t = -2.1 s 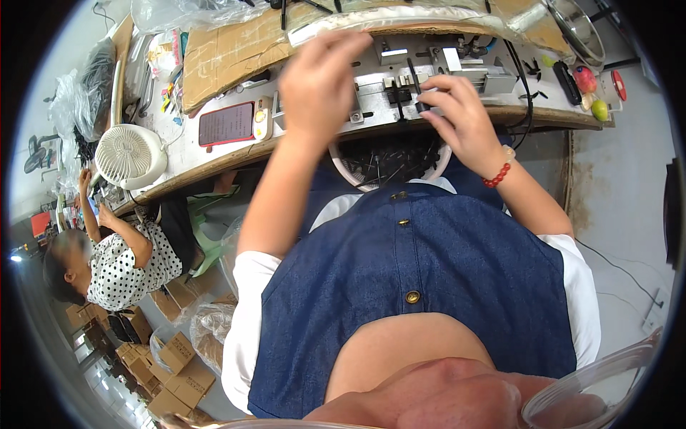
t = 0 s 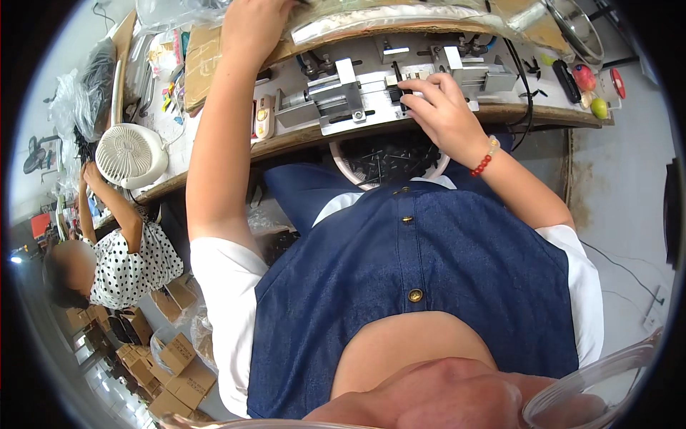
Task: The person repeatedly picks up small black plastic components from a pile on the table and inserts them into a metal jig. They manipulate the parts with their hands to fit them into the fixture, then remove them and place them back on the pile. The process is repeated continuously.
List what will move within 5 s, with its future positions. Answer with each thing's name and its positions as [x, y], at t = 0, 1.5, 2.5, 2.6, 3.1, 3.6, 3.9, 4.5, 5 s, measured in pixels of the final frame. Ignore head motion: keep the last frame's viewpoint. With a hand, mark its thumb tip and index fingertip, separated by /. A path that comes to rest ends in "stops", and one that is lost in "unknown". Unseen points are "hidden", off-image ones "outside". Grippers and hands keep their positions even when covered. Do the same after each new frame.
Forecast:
black plastic stem part: [300, 3] [408, 101] hidden hidden hidden hidden hidden hidden hidden
black plastic stem part: hidden hidden hidden hidden [439, 46] [400, 77] [405, 107] hidden hidden
black plastic stem part: hidden hidden hidden hidden hidden outside [382, 54] [403, 74] hidden
black plastic stem part: hidden hidden hidden hidden hidden hidden hidden outside [405, 84]
left hand: outside [338, 38]/[341, 16] [409, 112]/[412, 98] [410, 111]/[411, 98] outside outside [386, 86]/[384, 65] [411, 112]/[414, 97] [347, 1]/outside
right hand: [413, 112]/[409, 102] [431, 99]/[426, 82] outside outside [439, 64]/[433, 46] [411, 112]/[408, 100] [431, 38]/[430, 26] [463, 6]/outside [416, 118]/[413, 105]

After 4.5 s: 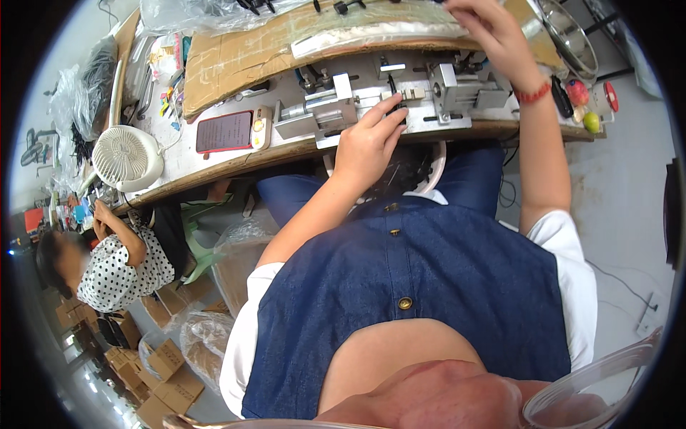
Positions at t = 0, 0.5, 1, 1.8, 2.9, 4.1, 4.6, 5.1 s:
black plastic stem part: [441, 2] [395, 100] [395, 115] hidden hidden hidden hidden hidden
black plastic stem part: hidden [358, 3] [369, 50] [394, 88] hidden hidden hidden hidden
black plastic stem part: hidden hidden hidden outside [396, 120] hidden hidden hidden
black plastic stem part: hidden hidden hidden hidden [361, 17] [399, 147] hidden hidden
black plastic stem part: hidden hidden hidden hidden hidden hidden [365, 15] [394, 89]
left hand: [401, 127]/[404, 113] [340, 16]/[348, 6] [376, 85]/[377, 65] [404, 128]/[406, 113] [360, 31]/[366, 20] [379, 0]/outside [372, 28]/[371, 14] [399, 127]/[404, 112]
right hand: [453, 21]/[444, 8] [406, 133]/[403, 121] [410, 80]/[413, 62] outside [403, 30]/[409, 17] [414, 127]/[410, 115] [405, 112]/[404, 93] [440, 8]/outside

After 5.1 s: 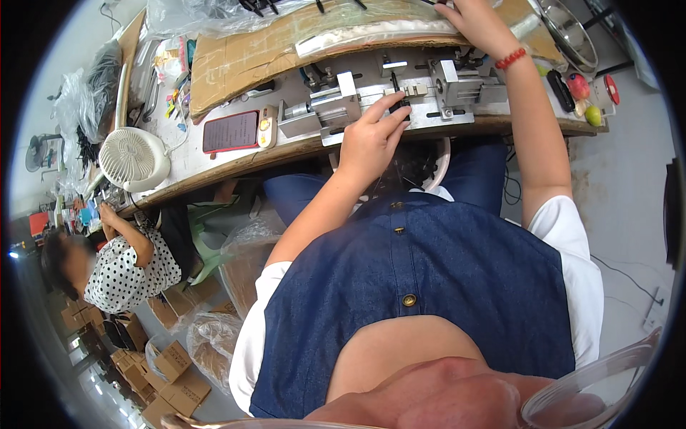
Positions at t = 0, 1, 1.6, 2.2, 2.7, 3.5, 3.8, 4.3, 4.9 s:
black plastic stem part: [434, 3] [395, 90] hidden hidden hidden hidden hidden hidden hidden
black plastic stem part: hidden hidden hidden hidden hidden hidden [434, 30] [393, 89] hidden
left hand: [403, 124]/[407, 110] outside [388, 102]/[384, 84] [406, 123]/[405, 105] outside [402, 123]/[406, 106] [395, 101]/[403, 85] [380, 9]/[376, 2] [404, 124]/[401, 112]
right hand: [438, 7]/outside [403, 123]/[404, 107] outside outside [408, 126]/[403, 114] [401, 0]/outside [447, 53]/[437, 35] [406, 123]/[402, 112] outside

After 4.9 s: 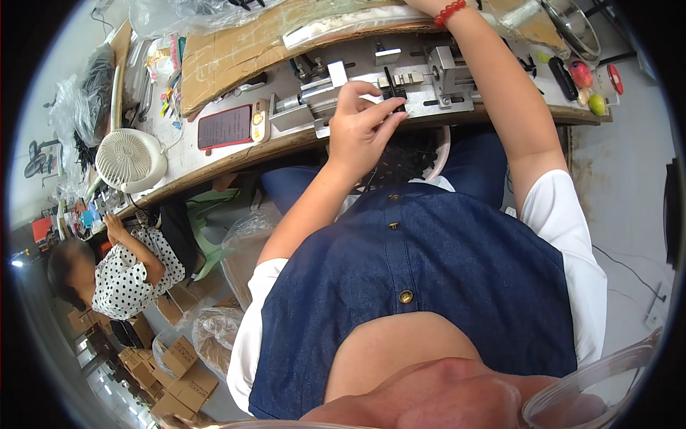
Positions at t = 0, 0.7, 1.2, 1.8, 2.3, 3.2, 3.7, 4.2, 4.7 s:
black plastic stem part: [391, 87] [395, 101] hidden hidden hidden hidden hidden hidden hidden
black plastic stem part: hidden [415, 81] [393, 79] hidden hidden hidden hidden hidden hidden
black plastic stem part: hidden hidden hidden hidden hidden hidden [376, 44] [397, 74] hidden
left hand: [403, 114]/[400, 102] [378, 63]/[385, 45] outside [278, 10]/outside [402, 119]/[402, 102] outside [385, 79]/[378, 67] [410, 111]/[405, 98] [344, 9]/outside
right hand: outside [429, 104]/[422, 87] [404, 101]/[398, 82] outside outside [408, 112]/[400, 102] outside outside [420, 112]/[415, 98]

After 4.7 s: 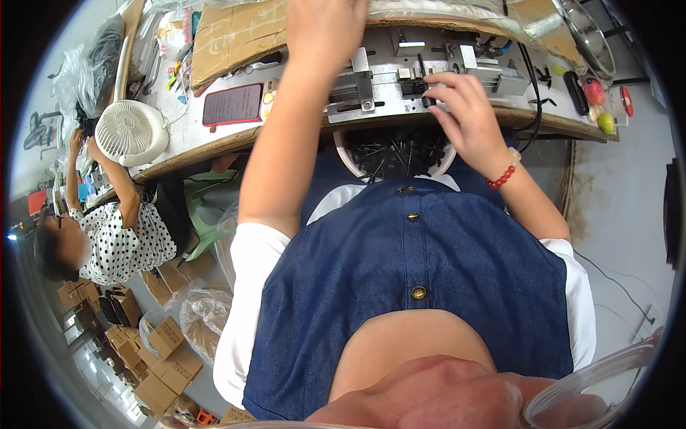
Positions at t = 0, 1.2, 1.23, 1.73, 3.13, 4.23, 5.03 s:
black plastic stem part: hidden outside outside [403, 71] hidden hidden hidden
left hand: outside [415, 103]/[419, 86] [414, 100]/[420, 84] outside [418, 106]/[418, 94] outside [411, 102]/[415, 86]
right hand: [434, 106]/[431, 92] [425, 3]/outside [429, 12]/[426, 7] [420, 108]/[407, 90] outside [422, 110]/[414, 96] outside

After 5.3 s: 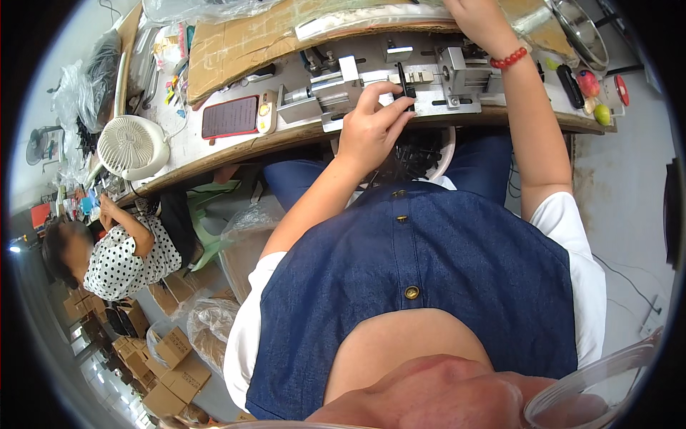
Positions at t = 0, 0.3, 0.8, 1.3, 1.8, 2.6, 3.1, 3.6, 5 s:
black plastic stem part: hidden [443, 6] [411, 83] [402, 78] hidden hidden hidden hidden hidden
black plastic stem part: hidden hidden hidden hidden hidden [487, 18] [399, 77] hidden hidden
black plastic stem part: hidden hidden hidden hidden hidden hidden [346, 15] [398, 84] hidden
left hand: [409, 115]/[410, 102] [410, 110]/[413, 92] outside outside outside outside [361, 21]/[366, 4] [405, 113]/[404, 96] outside
right hand: outside [447, 17]/[434, 6] [423, 113]/[415, 100] [407, 97]/[410, 78] outside [488, 37]/[483, 23] [415, 112]/[406, 100] outside [409, 110]/[408, 98]

